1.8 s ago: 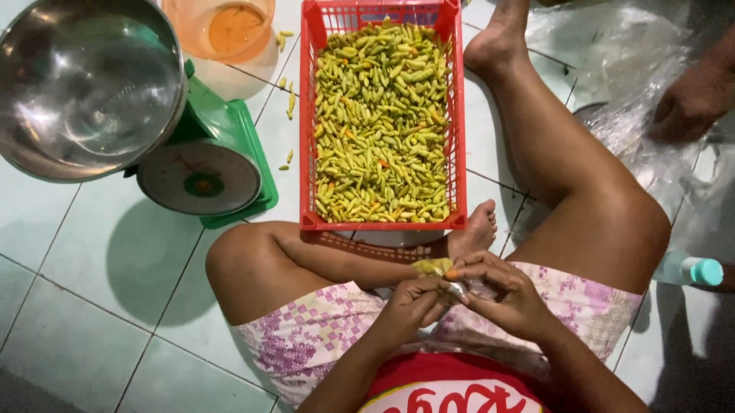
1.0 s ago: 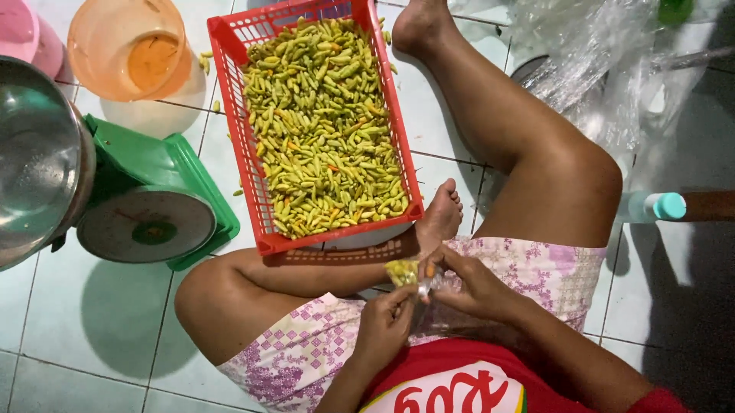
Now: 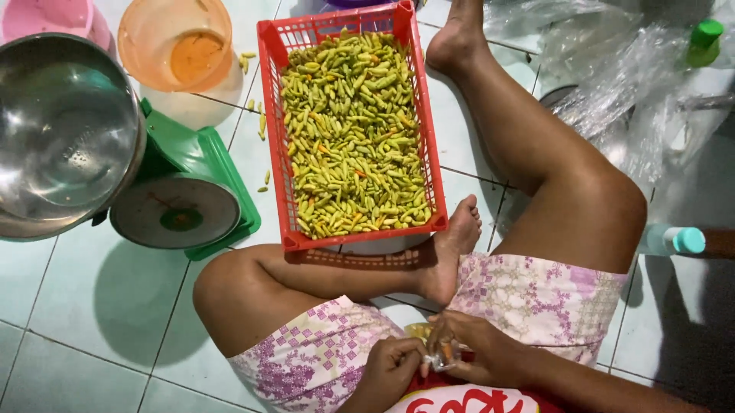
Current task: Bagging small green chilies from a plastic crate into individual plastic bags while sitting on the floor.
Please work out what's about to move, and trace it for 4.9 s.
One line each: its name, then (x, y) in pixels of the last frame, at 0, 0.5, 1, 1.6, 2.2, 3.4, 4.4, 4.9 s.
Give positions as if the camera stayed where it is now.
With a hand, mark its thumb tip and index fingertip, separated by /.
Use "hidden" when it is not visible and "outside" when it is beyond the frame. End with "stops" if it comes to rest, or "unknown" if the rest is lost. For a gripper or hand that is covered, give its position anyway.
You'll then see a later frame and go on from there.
small filled bag of chilies: (427, 341) (421, 308) (424, 307) (425, 306) (429, 299) (415, 295) (413, 289) (402, 252)
left hand: (419, 358)/(426, 373) (414, 333)/(424, 336) (419, 333)/(427, 337) (416, 325)/(425, 324) (409, 317)/(421, 313) (406, 318)/(413, 322) (413, 315)/(404, 304) (371, 304)/(375, 284)
right hand: (442, 367)/(443, 352) (432, 334)/(449, 314) (436, 336)/(436, 310) (438, 342)/(436, 306) (430, 337)/(441, 314) (424, 343)/(446, 319) (429, 316)/(439, 294) (437, 254)/(446, 241)

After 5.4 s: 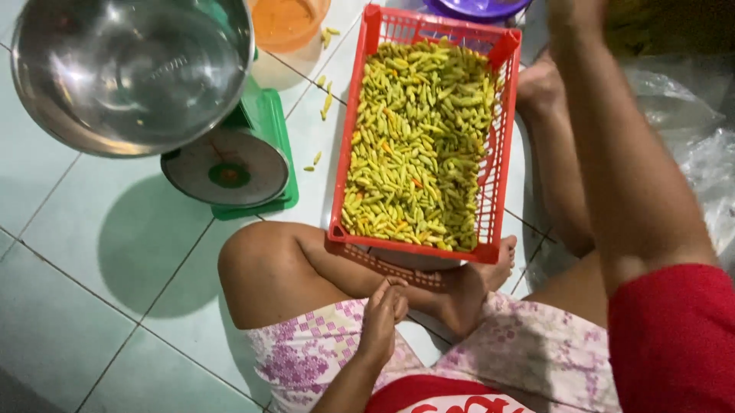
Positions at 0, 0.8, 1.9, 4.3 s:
water bottle with turquoise cap: hidden hidden (677, 294) (503, 245)
left hand: (394, 286)/(406, 284) (402, 284)/(415, 288) (420, 281)/(429, 284) unknown
right hand: outside (686, 199)/(692, 187) (663, 289)/(731, 292) outside

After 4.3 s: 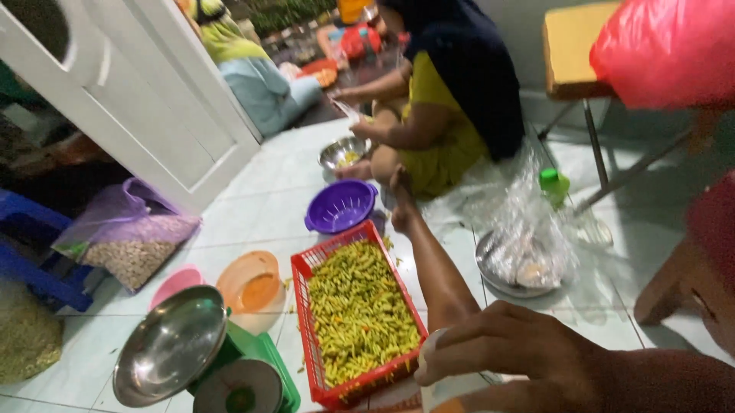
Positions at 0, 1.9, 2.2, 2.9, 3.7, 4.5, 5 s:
water bottle with turquoise cap: (454, 373) outside outside outside (677, 350) (666, 344) (666, 344)
right hand: (388, 181)/(399, 167) outside outside (424, 198)/(412, 212) (671, 365)/(717, 342) (557, 345)/(555, 330) (549, 318)/(552, 304)

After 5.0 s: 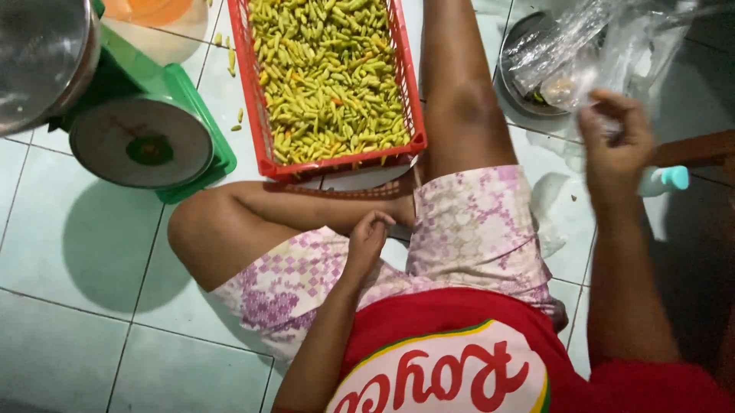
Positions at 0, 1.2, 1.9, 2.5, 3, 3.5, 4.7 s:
long clear plastic bag: (626, 57) (483, 36) (363, 121) (368, 111) (360, 119) (327, 148) (346, 162)
left hand: (384, 226)/(395, 224) (389, 208)/(397, 200) (363, 207)/(372, 198) (365, 196)/(358, 180) (348, 195)/(356, 195) (365, 209)/(369, 205) (349, 204)/(360, 199)
right hand: (573, 115)/(591, 99) (500, 96)/(507, 80) (371, 199)/(350, 183) (377, 192)/(353, 168) (367, 199)/(346, 182) (390, 189)/(362, 169) (367, 172)/(350, 152)

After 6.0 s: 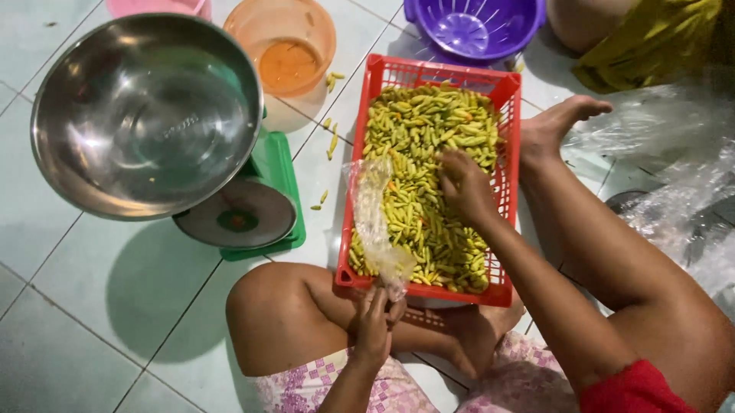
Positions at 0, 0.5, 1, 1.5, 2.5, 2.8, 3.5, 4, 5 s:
long clear plastic bag: (376, 224) (377, 218) (379, 221) (395, 226) (393, 225) (400, 229) (384, 232) (387, 232) (394, 231)
small bunch of green chilies: hidden hidden (465, 210) (464, 252) (441, 247) hidden hidden hidden hidden
left hand: (382, 285)/(393, 289) (391, 283)/(393, 288) (409, 276)/(411, 286) (416, 277)/(418, 280) (419, 271)/(416, 269) (426, 281)/(426, 272) (400, 278)/(402, 257) (404, 278)/(402, 278) (429, 271)/(433, 268)
right hand: (439, 180)/(433, 161) (403, 242)/(394, 221) (447, 231)/(435, 222) (459, 273)/(448, 265) (449, 257)/(433, 253) (437, 241)/(437, 260) (426, 212)/(410, 203) (442, 258)/(427, 237) (445, 257)/(430, 235)

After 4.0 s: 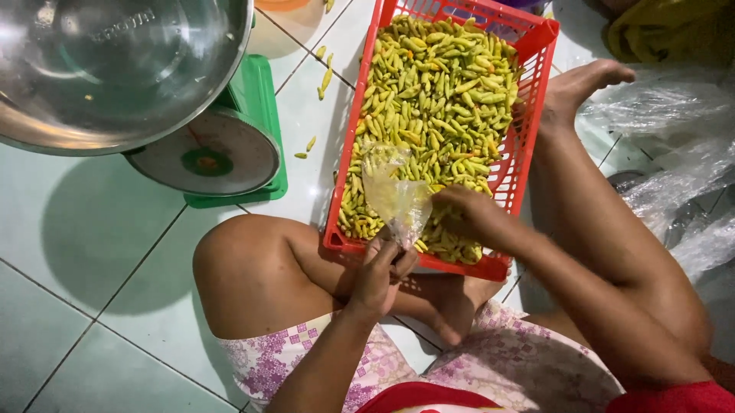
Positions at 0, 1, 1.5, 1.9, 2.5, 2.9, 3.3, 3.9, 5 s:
long clear plastic bag: (396, 195) (404, 194) (413, 192) (413, 192) (408, 196) (410, 197) (399, 190) (410, 199) (403, 190)
small bunch of green chilies: hidden hidden hidden hidden hidden (490, 203) (444, 206) hidden hidden
left hand: (410, 247)/(408, 247) (437, 242)/(443, 239) (435, 237)/(437, 231) (427, 235)/(425, 237) (410, 236)/(408, 240) (411, 235)/(416, 231) (417, 234)/(423, 227) (410, 235)/(407, 238) (419, 230)/(423, 228)
right hand: (445, 227)/(432, 202) (465, 232)/(446, 205) (467, 226)/(448, 197) (472, 184)/(462, 182) (430, 229)/(421, 217) (482, 230)/(468, 209) (432, 224)/(423, 211) (463, 190)/(459, 170) (445, 235)/(428, 211)

